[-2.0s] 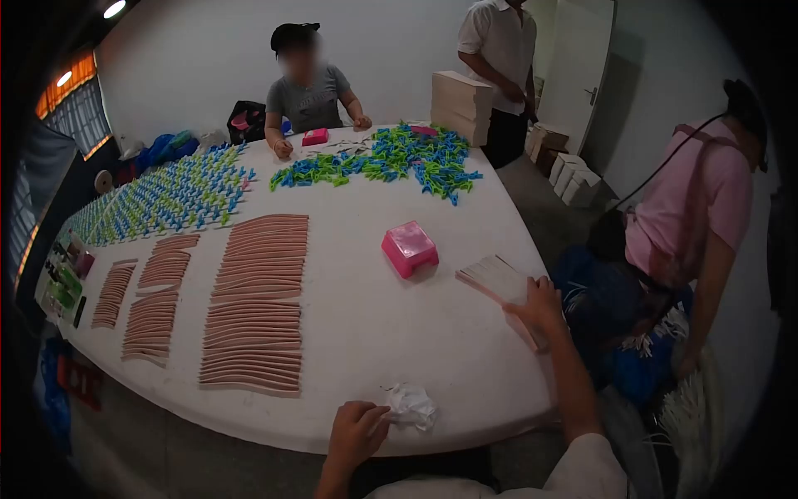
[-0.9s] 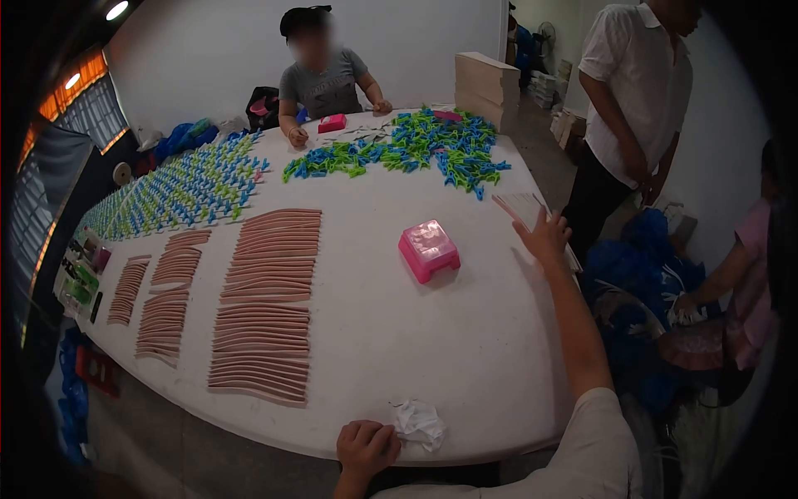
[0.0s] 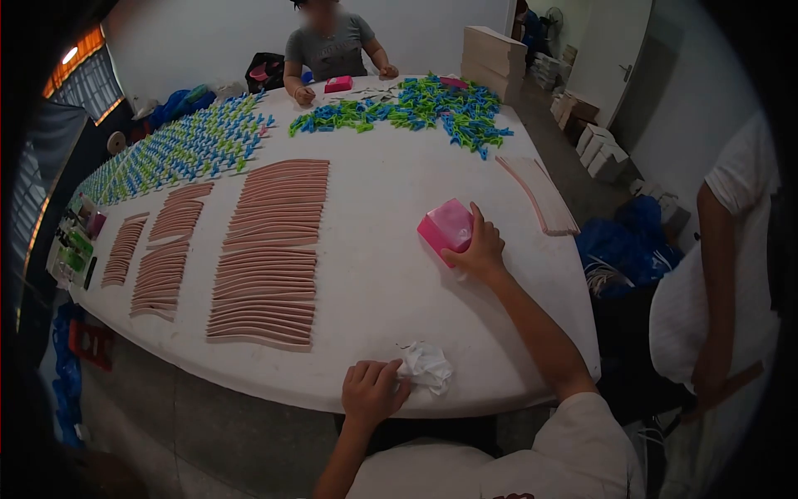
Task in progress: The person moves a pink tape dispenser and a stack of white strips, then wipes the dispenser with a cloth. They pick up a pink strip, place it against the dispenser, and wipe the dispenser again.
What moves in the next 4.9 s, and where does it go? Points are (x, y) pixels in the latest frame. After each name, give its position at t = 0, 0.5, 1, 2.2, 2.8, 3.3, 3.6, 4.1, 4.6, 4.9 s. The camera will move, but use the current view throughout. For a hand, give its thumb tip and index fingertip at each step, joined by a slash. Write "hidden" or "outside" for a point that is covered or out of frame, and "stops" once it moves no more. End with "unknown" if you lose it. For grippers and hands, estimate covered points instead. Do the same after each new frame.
pink roller dispenser: (443, 237) (459, 296) (454, 310) (454, 323) (454, 314) stops
translucent pink lid: (453, 223) (468, 286) (460, 298) (460, 301) (516, 314) (512, 341) (430, 415) (360, 450) (375, 452) (356, 466)
left hand: (403, 378)/(399, 365) (411, 335)/(402, 315) (428, 326)/(422, 299) (425, 327)/(421, 313) (513, 482)/(499, 466) (483, 498)/(474, 480) (407, 448)/(399, 396) (304, 422)/(289, 394) (373, 429)/(359, 407) (356, 458)/(361, 440)
right hand: (445, 254)/(476, 204) (470, 328)/(494, 258) (474, 336)/(481, 272) (473, 337)/(500, 280) (526, 342)/(545, 315) (526, 375)/(539, 331) (463, 438)/(471, 374) (406, 450)/(411, 382) (431, 396)/(427, 374) (418, 395)/(416, 380)

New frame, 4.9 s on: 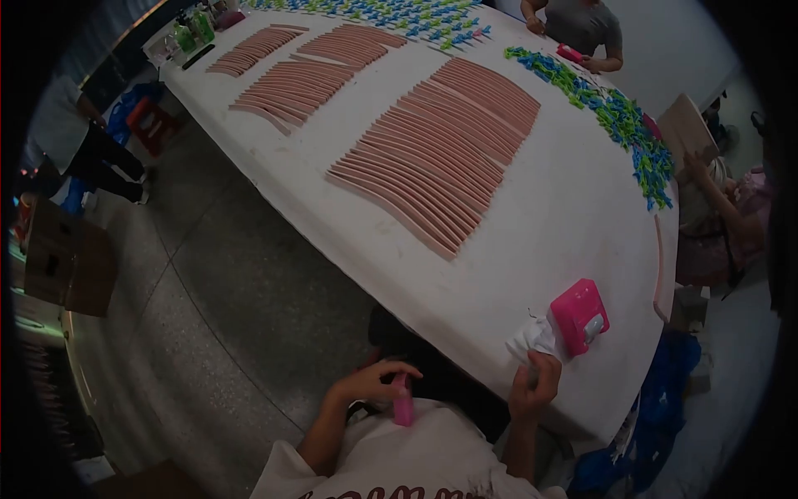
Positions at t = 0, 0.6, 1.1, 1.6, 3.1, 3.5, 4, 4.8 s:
translucent pink lid: (403, 400) (275, 230) (286, 168) (288, 168) (299, 156) stops
left hand: (406, 392)/(417, 374) (262, 257)/(244, 209) (290, 184)/(254, 150) (297, 198)/(253, 153) (526, 369)/(543, 343) (573, 327)/(584, 301) (612, 225)/(614, 202) (540, 323)/(542, 289)
right hand: (522, 369)/(531, 355) (510, 483)/(504, 483) (507, 459)/(502, 452) (571, 376)/(569, 365) (587, 398)/(585, 388) (611, 407)/(611, 400) (683, 305)/(682, 301) (611, 401)/(611, 400)

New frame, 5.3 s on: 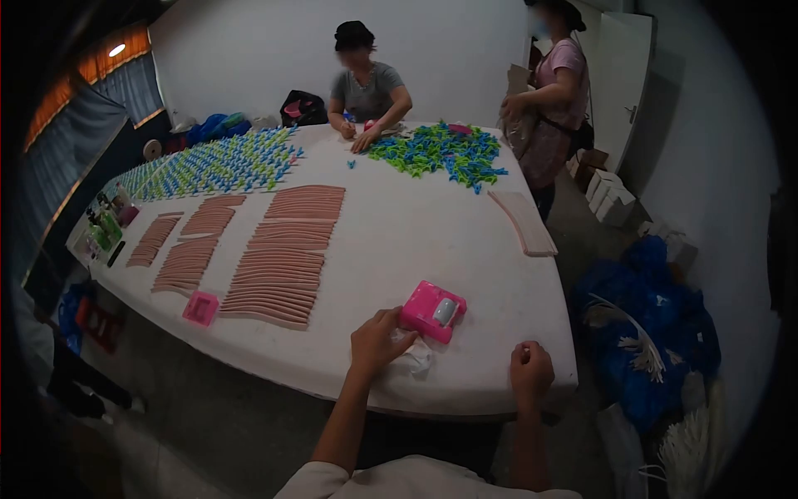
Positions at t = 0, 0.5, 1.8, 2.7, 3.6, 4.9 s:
stack of white and pink strips: (525, 222) (525, 222) (531, 270) (536, 306) (533, 312) (536, 320)
left hand: (411, 332)/(395, 308) (413, 337)/(406, 323) (408, 334)/(405, 323) (405, 334)/(405, 326) (441, 348)/(442, 329) (516, 353)/(530, 303)
right hand: (519, 349)/(522, 349) (522, 314)/(533, 313) (522, 292)/(556, 285) (519, 339)/(563, 320) (538, 330)/(567, 305) (560, 324)/(537, 291)

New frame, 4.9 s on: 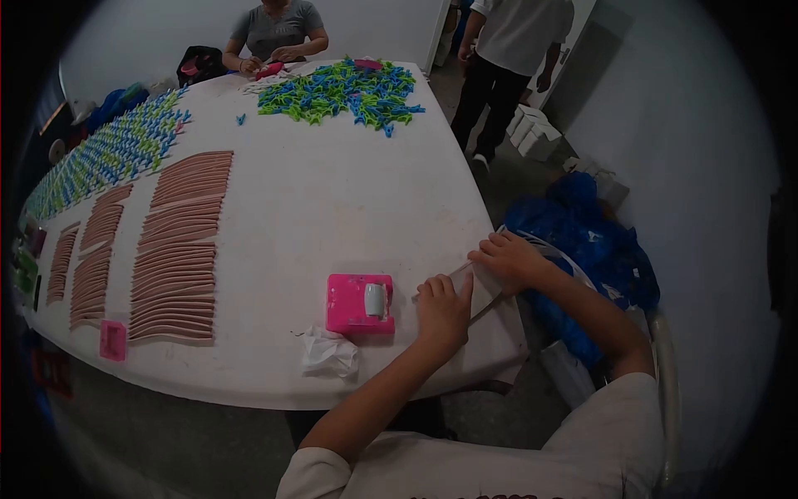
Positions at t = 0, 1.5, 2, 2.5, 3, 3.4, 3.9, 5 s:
stack of white and pink strips: (474, 286) (482, 297) (493, 296) stops
left hand: (456, 330)/(466, 272) (431, 259)/(470, 230) (442, 264)/(462, 250) (449, 262)/(449, 248) (442, 252)/(454, 232) (445, 269)/(457, 267) (446, 292)/(470, 281) (456, 318)/(479, 304)
right hand: (503, 291)/(473, 256) (471, 352)/(510, 316) (476, 355)/(502, 330) (476, 358)/(481, 350) (481, 354)/(505, 339) (474, 358)/(491, 342) (496, 344)/(514, 322) (506, 358)/(515, 333)

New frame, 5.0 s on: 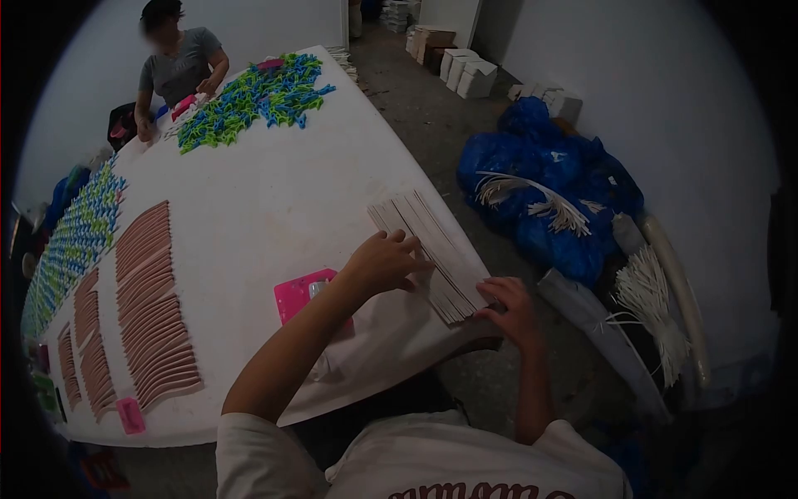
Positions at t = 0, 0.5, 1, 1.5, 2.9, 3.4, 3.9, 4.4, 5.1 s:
stack of white and pink strips: (434, 254) (434, 252) (411, 203) (355, 141) stops
small bundle of white and pink strips: hidden hidden (418, 269) (411, 261) (446, 297) (459, 294) (467, 282) (451, 281) (450, 298)
left hand: (410, 289)/(430, 268) (409, 292)/(424, 272) (409, 293)/(422, 268) (415, 288)/(430, 266) (432, 311)/(411, 281) (448, 312)/(431, 287) (448, 326)/(440, 297) stops
right hand: (478, 315)/(479, 287) (480, 311)/(483, 283) (442, 254)/(443, 229) (375, 170)/(382, 152) (491, 317)/(489, 284) (539, 260)/(515, 251) (477, 198)/(443, 201) (418, 227)/(386, 228) (393, 266)/(369, 249)

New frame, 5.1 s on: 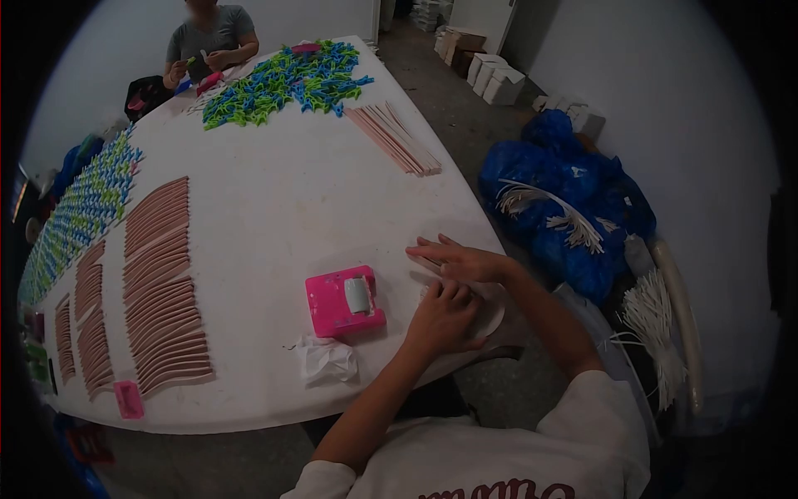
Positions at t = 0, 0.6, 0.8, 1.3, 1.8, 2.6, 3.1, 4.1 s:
small bundle of white and pink strips: (489, 306) (471, 295) (477, 279) (471, 241) (471, 248) (461, 249) (463, 261) (470, 261)
left hand: (480, 338)/(471, 301) (458, 292)/(460, 279) (457, 264)/(468, 253) (413, 298)/(409, 248) (352, 369)/(332, 327) (326, 413)/(307, 384) (447, 355)/(451, 334) (462, 334)/(470, 310)
right hand: (440, 270)/(410, 249) (500, 320)/(502, 289) (489, 316)/(496, 287) (484, 296)/(492, 280) (490, 298)/(496, 294) (490, 291)/(496, 289) (484, 295)/(487, 285) (518, 295)/(515, 285)

